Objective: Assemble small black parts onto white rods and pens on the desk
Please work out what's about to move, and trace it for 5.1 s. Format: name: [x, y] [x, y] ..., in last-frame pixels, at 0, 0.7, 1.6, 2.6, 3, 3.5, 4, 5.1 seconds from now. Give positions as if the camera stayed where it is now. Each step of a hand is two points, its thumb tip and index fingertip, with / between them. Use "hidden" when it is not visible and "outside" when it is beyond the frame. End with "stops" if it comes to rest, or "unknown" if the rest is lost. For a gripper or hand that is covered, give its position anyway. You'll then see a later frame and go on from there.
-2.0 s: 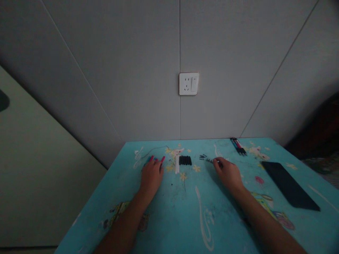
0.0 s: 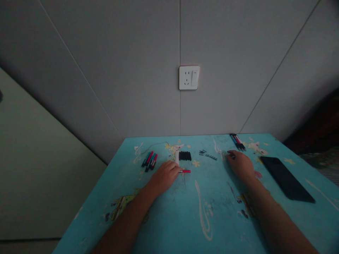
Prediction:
pink pen barrel: [183, 171] [185, 172] [167, 158] [173, 158] [187, 169] [190, 171] stops
left hand: [180, 174]/[183, 171] [181, 175]/[186, 171] [167, 161]/[168, 159] [170, 163]/[174, 157] [182, 173]/[188, 169] [184, 174]/[189, 171] [184, 175]/[189, 170] [185, 177]/[190, 172]
right hand: [228, 156]/[228, 153] [225, 155]/[224, 150] [228, 156]/[228, 153] [222, 153]/[221, 151] [199, 171]/[192, 167] [199, 172]/[194, 170] [199, 172]/[193, 170] [196, 174]/[192, 168]

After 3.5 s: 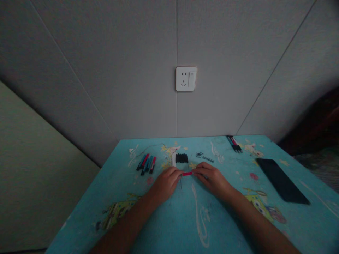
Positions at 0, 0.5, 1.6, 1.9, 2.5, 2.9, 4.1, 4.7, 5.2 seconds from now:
left hand: [180, 178]/[186, 174] [181, 178]/[186, 174] [182, 181]/[187, 175] [182, 180]/[187, 175] [185, 184]/[187, 179] [173, 172]/[178, 165] [169, 169]/[171, 168] [165, 167]/[166, 168] [164, 166]/[163, 168]
right hand: [196, 175]/[191, 173] [196, 176]/[190, 174] [193, 177]/[189, 172] [193, 178]/[189, 172] [191, 181]/[188, 179] [196, 174]/[192, 171] stops

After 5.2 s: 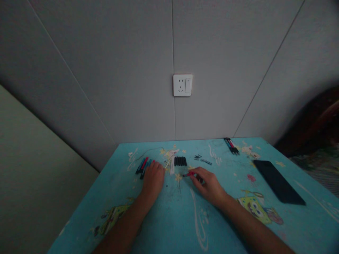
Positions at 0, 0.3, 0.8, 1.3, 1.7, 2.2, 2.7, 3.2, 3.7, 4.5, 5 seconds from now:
pink pen barrel: [190, 174] [189, 174] [191, 176] [191, 172] [190, 172] [183, 181] [181, 179] [180, 178] [179, 180] stops
white ink refill rod: [168, 164] [168, 164] [168, 166] [168, 165] [166, 165] [182, 170] [185, 175] [191, 171] [190, 174] [183, 179] [183, 179]
left hand: [163, 169]/[162, 171] [163, 171]/[161, 173] [163, 172]/[161, 173] [162, 172]/[161, 173] [161, 171]/[159, 173] [177, 174]/[178, 171] [179, 176]/[180, 178] [180, 176]/[181, 170] [183, 180]/[187, 180] [181, 182]/[182, 180] [180, 182]/[183, 180]
right hand: [193, 178]/[188, 174] [193, 178]/[188, 174] [193, 177]/[191, 176] [194, 177]/[192, 174] [192, 175]/[191, 172] [185, 180]/[183, 178] [182, 183]/[180, 182] [197, 169]/[192, 172] [193, 174]/[189, 177] [188, 178]/[187, 181] [187, 179]/[187, 182]

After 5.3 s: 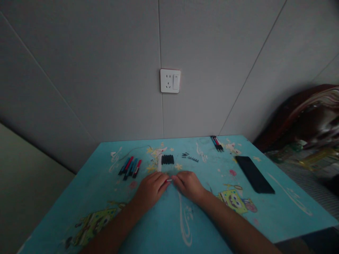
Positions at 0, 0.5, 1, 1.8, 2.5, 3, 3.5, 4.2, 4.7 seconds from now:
pink pen barrel: [166, 182] [165, 176] [166, 177] [165, 177] [163, 175] [163, 176] [163, 175] [164, 175] [160, 174]
white ink refill rod: [169, 180] [169, 174] [170, 175] [170, 176] [168, 173] [169, 174] [166, 174] [167, 173] hidden
black pen grip section: hidden hidden hidden hidden hidden hidden hidden [178, 155] [176, 167]
left hand: [168, 183]/[168, 182] [165, 179]/[168, 176] [165, 178]/[168, 177] [166, 179]/[168, 179] [164, 177]/[165, 177] [164, 177]/[165, 177] [163, 176]/[162, 178] [164, 177]/[164, 178] [161, 175]/[161, 175]
right hand: [174, 178]/[177, 185] [191, 160]/[188, 155] [190, 160]/[187, 156] [187, 159]/[187, 158] [180, 172]/[178, 171] [179, 172]/[177, 171] [178, 171]/[174, 163] [181, 160]/[180, 157] [183, 168]/[179, 164]

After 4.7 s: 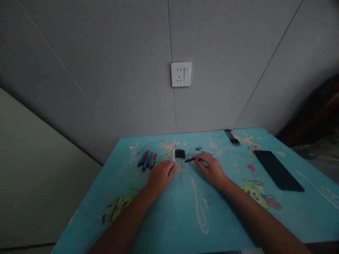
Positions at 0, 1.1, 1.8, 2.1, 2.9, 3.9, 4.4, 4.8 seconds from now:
pink pen barrel: [174, 167] [177, 170] [177, 171] [177, 171] [179, 172] [176, 167] [177, 168] [179, 171]
black pen grip section: [190, 160] [183, 168] [183, 170] [183, 169] [184, 172] [181, 166] [182, 167] [183, 170]
small pen tip cone: hidden hidden hidden hidden hidden [192, 159] [187, 166] [187, 167]
left hand: [175, 167]/[176, 167] [180, 173]/[182, 167] [181, 174]/[182, 169] [181, 173]/[182, 171] [183, 177]/[184, 171] [179, 170]/[181, 166] [180, 171]/[181, 167] [181, 173]/[183, 169]
right hand: [197, 161]/[193, 158] [190, 170]/[185, 166] [188, 173]/[186, 170] [188, 172]/[186, 167] [188, 171]/[190, 175] [195, 160]/[192, 158] [189, 167]/[186, 165] [189, 170]/[188, 173]

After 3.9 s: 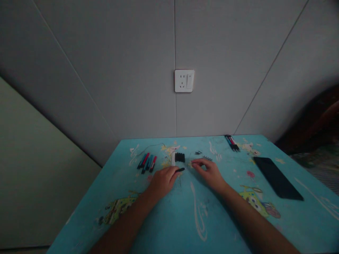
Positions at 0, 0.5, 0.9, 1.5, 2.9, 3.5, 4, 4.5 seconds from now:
pink pen barrel: [175, 171] [177, 172] [178, 175] [177, 174] [174, 161] [173, 167] [180, 171] [178, 173]
black pen grip section: [181, 169] [182, 170] [183, 174] [182, 173] [182, 161] [181, 170] [188, 172] [187, 176]
small pen tip cone: [192, 163] [187, 170] [187, 171] [187, 173] hidden [185, 172] hidden hidden
left hand: [178, 174]/[180, 170] [179, 175]/[181, 171] [180, 177]/[182, 173] [181, 177]/[182, 173] [163, 160]/[169, 160] [162, 159]/[165, 161] [169, 168]/[176, 169] [168, 165]/[172, 169]
right hand: [195, 164]/[192, 162] [189, 171]/[186, 169] [188, 174]/[187, 177] [188, 176]/[187, 173] [197, 163]/[196, 170] [197, 165]/[194, 170] [188, 177]/[184, 172] [187, 180]/[183, 177]

